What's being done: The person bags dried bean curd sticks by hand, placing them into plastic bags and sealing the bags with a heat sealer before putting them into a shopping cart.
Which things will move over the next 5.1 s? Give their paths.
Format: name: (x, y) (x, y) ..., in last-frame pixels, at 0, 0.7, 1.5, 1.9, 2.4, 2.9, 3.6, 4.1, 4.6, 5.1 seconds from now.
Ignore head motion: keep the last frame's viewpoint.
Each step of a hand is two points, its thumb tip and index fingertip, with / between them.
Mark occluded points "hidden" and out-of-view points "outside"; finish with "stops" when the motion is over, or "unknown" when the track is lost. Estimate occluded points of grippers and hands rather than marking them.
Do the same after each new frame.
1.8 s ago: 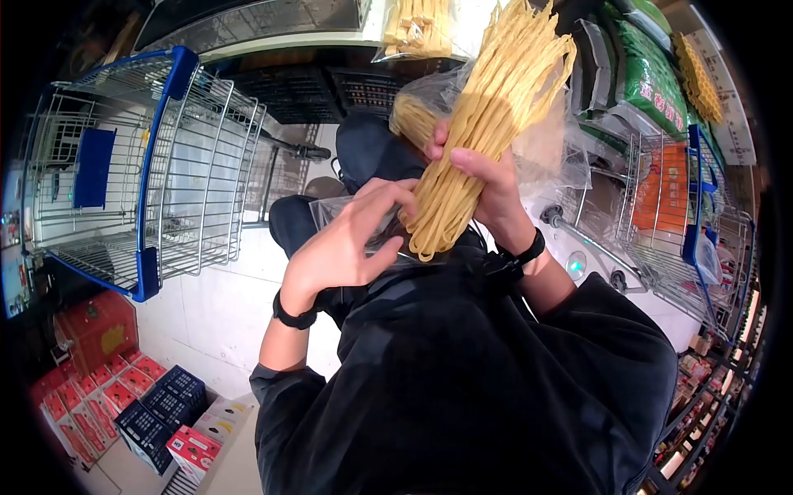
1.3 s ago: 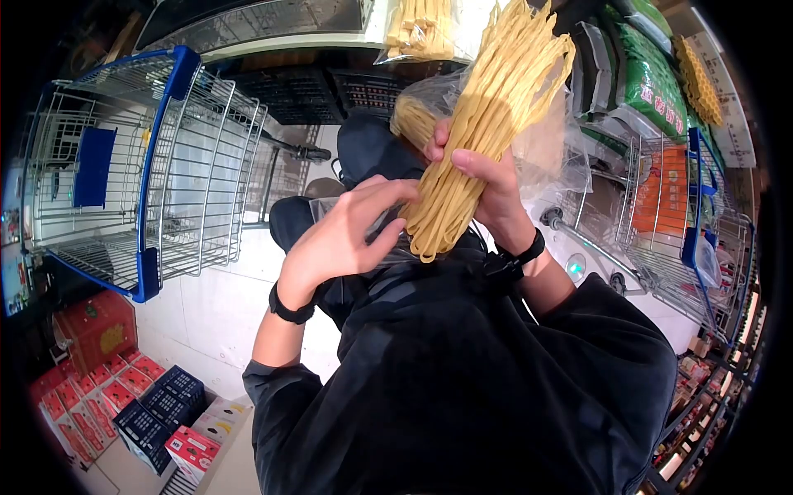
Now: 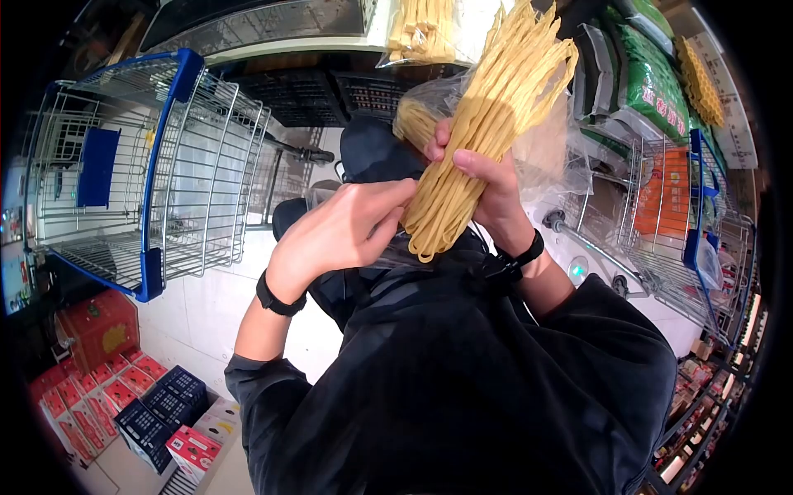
bundle of dried bean curd sticks: (484, 126) (481, 125) (495, 116) (551, 121) (537, 115) (565, 82) outside outside (229, 39) (132, 98)
small clear plastic bag: (362, 235) (375, 244) (376, 231) (335, 191) (346, 231) (301, 210) (313, 191) (339, 178) (337, 213) (298, 209)
left hand: (393, 214)/(415, 189) (392, 217)/(390, 215) (404, 189)/(398, 192) (414, 190)/(411, 171) (409, 199)/(401, 162) (361, 140)/(358, 132) (265, 110)/(263, 110) (267, 107)/(264, 104) (364, 158)/(245, 82) (248, 112)/(199, 88)
right hand: (457, 151)/(449, 122) (450, 133)/(445, 116) (418, 146)/(435, 116) (419, 190)/(441, 118) (460, 222)/(472, 104) (417, 244)/(393, 100) (296, 72)/outside (265, 97)/outside (218, 159)/(215, 29) (320, 164)/(308, 113)

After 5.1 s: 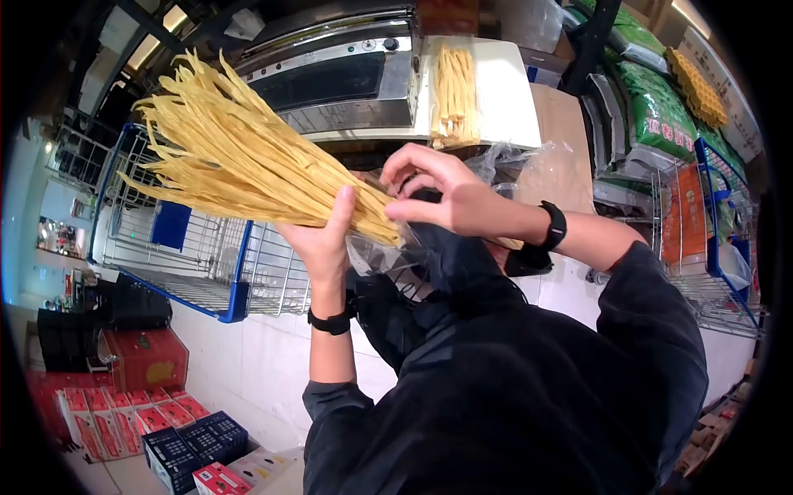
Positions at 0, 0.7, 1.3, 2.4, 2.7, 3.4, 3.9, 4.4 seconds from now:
bundle of dried bean curd sticks: (266, 161) (272, 153) (300, 152) (375, 114) (360, 131) (354, 183) (332, 174) (335, 192)
small clear plastic bag: (378, 245) (373, 220) (391, 207) (399, 197) (386, 191) (337, 166) (314, 158) (314, 154)
left hand: (347, 184)/(312, 164) (348, 185)/(316, 166) (394, 193)/(331, 148) (360, 174)/(354, 170) (326, 168)/(324, 165) (236, 141)/(230, 136) (184, 129)/(180, 123) (175, 133)/(176, 126)
right hand: (393, 217)/(384, 186) (370, 164)/(373, 162) (386, 149)/(392, 148) (424, 114)/(427, 122) (414, 107)/(420, 113) (368, 54)/(382, 56) (339, 14)/(347, 20) (313, 14)/(321, 25)

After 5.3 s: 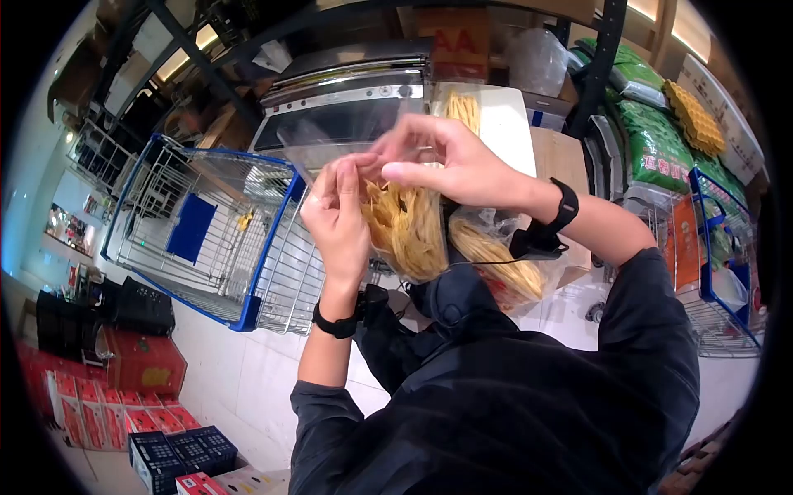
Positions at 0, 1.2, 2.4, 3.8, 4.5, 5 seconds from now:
bundle of dried bean curd sticks: (405, 225) (458, 121) (518, 140) (466, 128) hidden hidden
small clear plastic bag: (384, 198) (458, 121) (518, 138) (466, 126) hidden hidden
left hand: (346, 160)/(368, 156) (472, 215)/(443, 136) (476, 161)/(472, 147) (424, 249)/(434, 247) (249, 310)/(243, 301) (263, 314)/(258, 302)
right hand: (390, 169)/(395, 157) (471, 122)/(462, 77) (508, 107)/(502, 110) (532, 147)/(532, 154) (178, 208)/(192, 210) (271, 246)/(270, 243)

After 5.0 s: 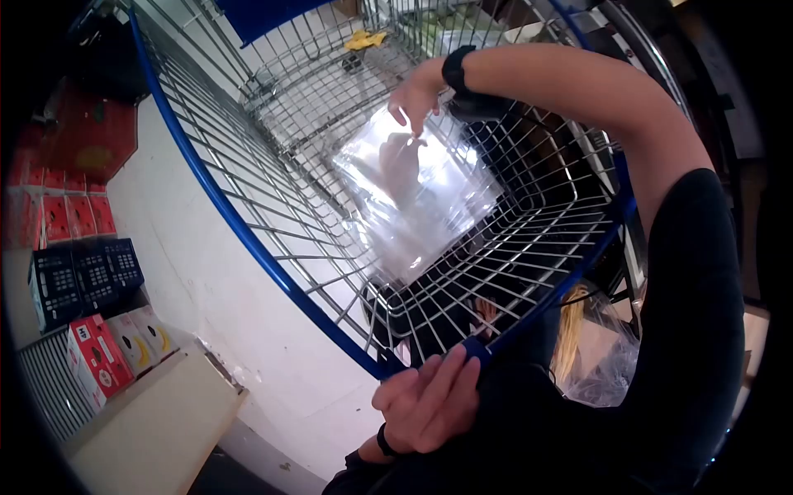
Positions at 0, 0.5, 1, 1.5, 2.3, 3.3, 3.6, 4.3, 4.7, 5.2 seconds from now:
small clear plastic bag: hidden hidden (388, 158) (399, 151) (425, 224) hidden (672, 481) (644, 422) (624, 406) (624, 411)
left hand: (459, 374)/(469, 352) (447, 378)/(477, 370) (459, 387)/(472, 373) (472, 386)/(471, 369) (449, 369)/(465, 353) unknown
right hand: (419, 134)/(412, 121) (378, 177)/(362, 163) (393, 141)/(386, 133) (419, 196)/(405, 180) (370, 261)/(378, 263) unknown

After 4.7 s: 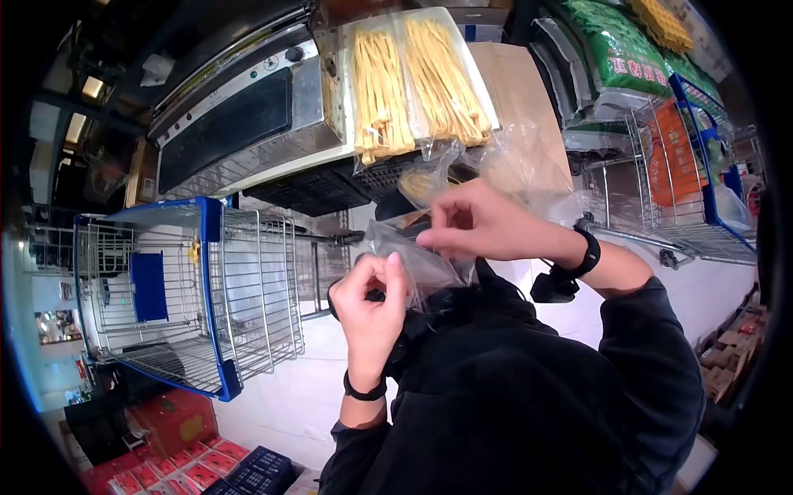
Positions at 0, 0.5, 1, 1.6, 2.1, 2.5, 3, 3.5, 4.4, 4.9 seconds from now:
small clear plastic bag: (415, 262) (418, 268) (446, 281) (443, 294) (417, 285) (413, 285) (407, 282) (413, 262) (355, 257) (351, 272)
left hand: (395, 253)/(398, 278) (467, 261)/(457, 289) (522, 309)/(507, 327) (384, 340)/(310, 243) (479, 341)/(484, 257) (495, 304)/(504, 251) (468, 285)/(461, 238) (425, 267)/(399, 226) (371, 267)/(323, 229) (369, 274)/(329, 240)
right hand: (425, 253)/(450, 246) (496, 273)/(455, 251) (458, 293)/(419, 252) (519, 323)/(426, 237) (484, 273)/(467, 251) (478, 283)/(472, 287) (484, 292)/(457, 259) (511, 149)/(512, 177) (487, 236)/(495, 231) (475, 233)/(479, 233)

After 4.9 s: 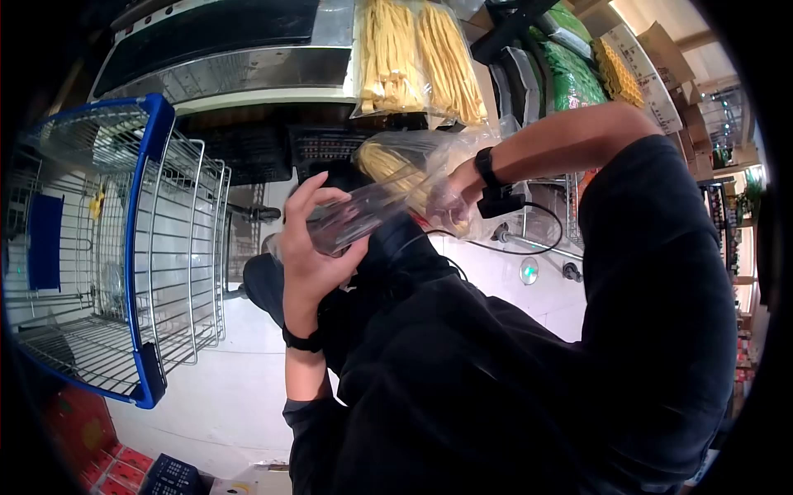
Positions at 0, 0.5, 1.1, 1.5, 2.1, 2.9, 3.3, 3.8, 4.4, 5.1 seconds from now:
small clear plastic bag: (347, 220) (349, 227) (364, 228) (371, 239) (380, 239) (385, 242) (374, 242) (384, 230) (395, 227) (378, 215)
bundle of dried bean curd sticks: (409, 183) (409, 183) (409, 183) (409, 183) (409, 180) (414, 179) (420, 175) (431, 167) (446, 164) (415, 173)
left hand: (364, 227)/(331, 176) (368, 234)/(331, 177) (379, 238)/(351, 181) (400, 245)/(387, 188) (417, 244)/(411, 191) (418, 246)/(412, 193) (423, 242)/(424, 196) (421, 225)/(427, 180) (431, 222)/(436, 175) (413, 206)/(390, 148)
right hand: (432, 214)/(432, 216) (415, 199)/(413, 201) (410, 190)/(407, 191) (412, 188)/(409, 186) (407, 189)/(397, 188) (425, 196)/(412, 196) (445, 200)/(418, 188) (459, 196)/(425, 177) (464, 200)/(433, 176) (419, 200)/(393, 188)

